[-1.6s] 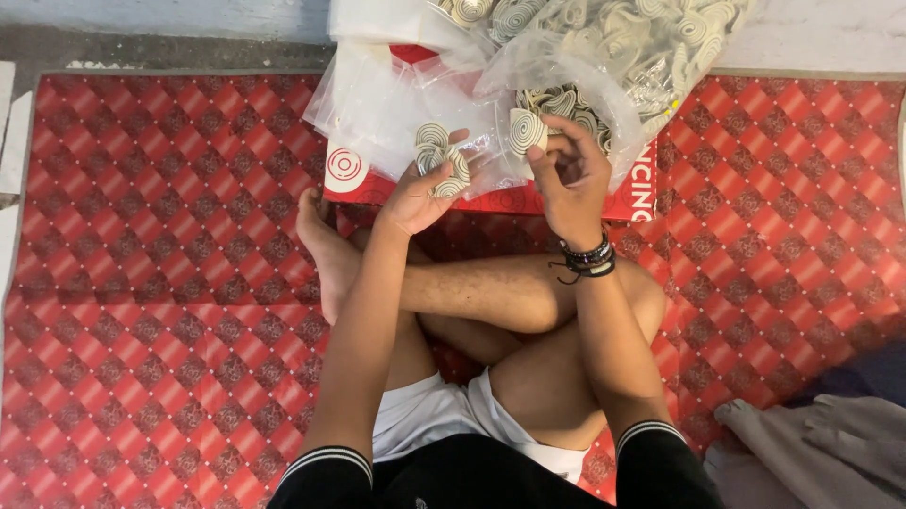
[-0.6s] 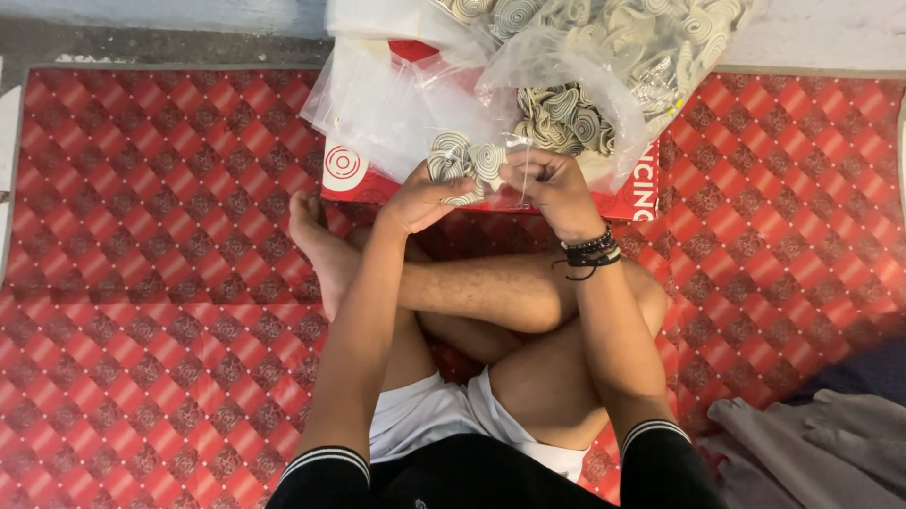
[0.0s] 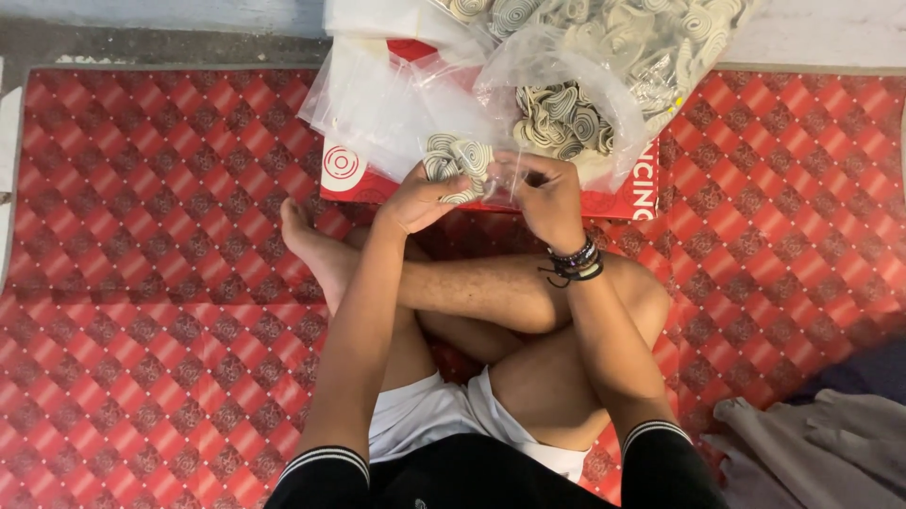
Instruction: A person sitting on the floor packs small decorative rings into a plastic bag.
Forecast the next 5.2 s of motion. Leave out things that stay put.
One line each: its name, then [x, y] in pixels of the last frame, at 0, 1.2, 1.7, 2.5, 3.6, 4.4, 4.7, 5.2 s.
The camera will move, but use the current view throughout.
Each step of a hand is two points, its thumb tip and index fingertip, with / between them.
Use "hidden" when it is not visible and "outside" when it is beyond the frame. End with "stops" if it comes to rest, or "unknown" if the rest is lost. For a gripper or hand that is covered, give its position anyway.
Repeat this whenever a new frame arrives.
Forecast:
left hand: [467, 182]/[467, 162] [448, 160]/[466, 147] [455, 166]/[463, 155] [465, 161]/[464, 155] [473, 170]/[467, 165] [474, 168]/[466, 163] [473, 171]/[468, 163] [467, 175]/[472, 156]
right hand: [491, 175]/[497, 160] [485, 178]/[474, 163] [495, 190]/[476, 164] [507, 170]/[502, 154] [508, 199]/[482, 160] [504, 195]/[473, 165] [500, 195]/[473, 169] [534, 165]/[507, 165]

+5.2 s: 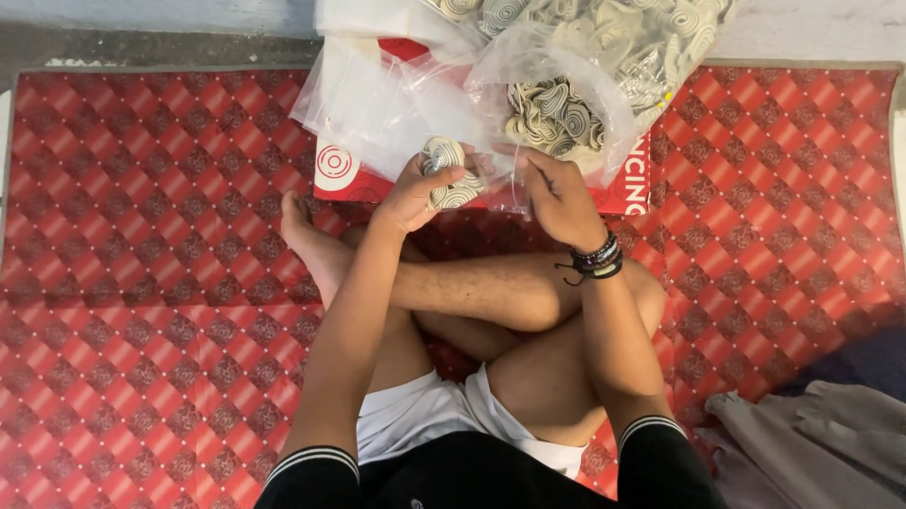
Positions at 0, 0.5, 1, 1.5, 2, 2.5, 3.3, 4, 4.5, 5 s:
small clear plastic bag of spiral rings: [464, 174] [465, 175] [466, 174] [458, 173] [461, 177] [460, 175] [457, 173] [484, 172] [487, 166] [466, 172]
left hand: [461, 173]/[467, 154] [473, 178]/[479, 153] [469, 174]/[467, 167] [476, 170]/[466, 161] [469, 177]/[465, 168] [460, 160]/[462, 157] [460, 160]/[466, 137] [524, 204]/[481, 113] [498, 174]/[479, 115] [477, 178]/[454, 134]
right hand: [528, 162]/[501, 163] [522, 169]/[538, 222] [510, 175]/[480, 156] [483, 190]/[461, 156] [489, 183]/[467, 157] [495, 170]/[465, 155] [486, 164]/[472, 155] [509, 155]/[496, 146] [565, 133]/[541, 126] [513, 156]/[516, 132]

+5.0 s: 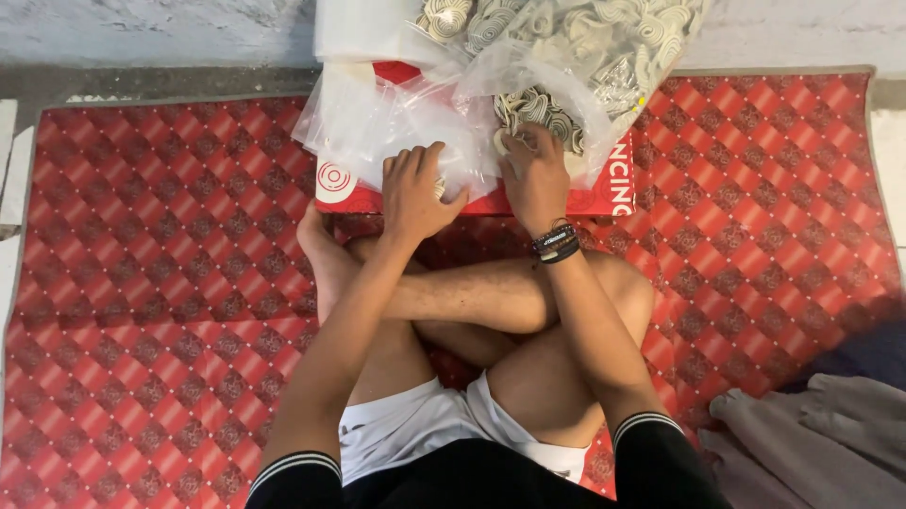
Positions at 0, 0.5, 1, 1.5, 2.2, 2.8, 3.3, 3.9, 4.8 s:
small clear plastic bag of spiral rings: [456, 180] [449, 183] [452, 184] [449, 186] [442, 193] [444, 194] [442, 193] [447, 193] [465, 192]
cream spiral-patterned ring: [505, 141] [500, 140] [479, 162] [460, 171] hidden hidden hidden hidden hidden
left hand: [468, 185]/[442, 145] [465, 185]/[440, 146] [461, 192]/[440, 145] [461, 200]/[443, 144] [460, 203]/[445, 148] [455, 205]/[449, 153] [463, 212]/[447, 149] [456, 200]/[447, 146] [463, 195]/[471, 146]
right hand: [500, 163]/[502, 139] [518, 135]/[512, 128] [498, 157]/[499, 154] [479, 165]/[474, 162] [466, 196]/[446, 199] [465, 202]/[439, 192] [465, 196]/[461, 207] [466, 199]/[459, 197] [463, 216]/[479, 224]

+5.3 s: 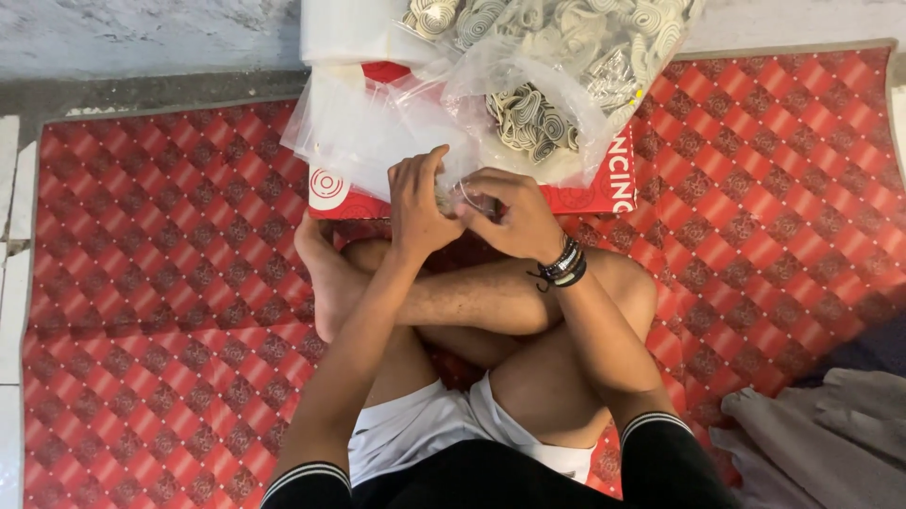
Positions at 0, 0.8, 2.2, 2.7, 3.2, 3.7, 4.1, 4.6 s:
small clear plastic bag of spiral rings: [453, 195] [456, 197] [452, 195] [457, 198] [458, 197] [463, 210] [470, 214] [471, 209]
cream spiral-patterned ring: hidden hidden [471, 174] [464, 191] [459, 190] hidden hidden hidden
left hand: [471, 196]/[447, 145] [468, 213]/[449, 145] [466, 201]/[438, 146] [469, 202]/[458, 155] [477, 208]/[463, 149] [475, 217]/[476, 162] [486, 219]/[488, 174] [468, 207]/[479, 160]
right hand: [460, 211]/[466, 203] [507, 155]/[505, 125] [487, 164]/[490, 160] [482, 187]/[483, 183] [479, 189]/[476, 178] [480, 221]/[484, 223] [482, 225]/[473, 228] [486, 207]/[463, 216]

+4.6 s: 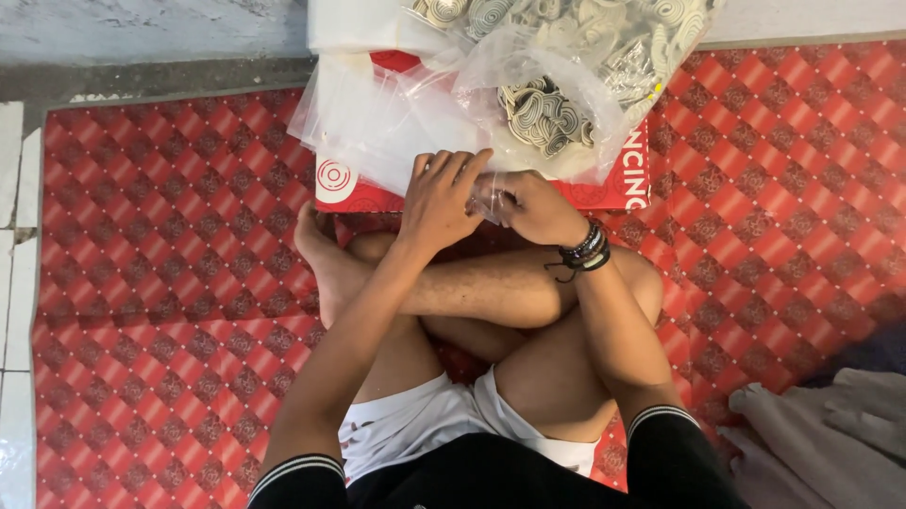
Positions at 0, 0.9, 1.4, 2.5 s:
small clear plastic bag of spiral rings: [481, 201] [486, 200] [481, 182] [463, 180]
left hand: [478, 198]/[491, 150] [494, 199]/[487, 161] [489, 200]/[478, 138] [465, 207]/[454, 166]
right hand: [497, 199]/[474, 207] [489, 194]/[529, 252] [492, 178]/[523, 207] [507, 176]/[506, 166]

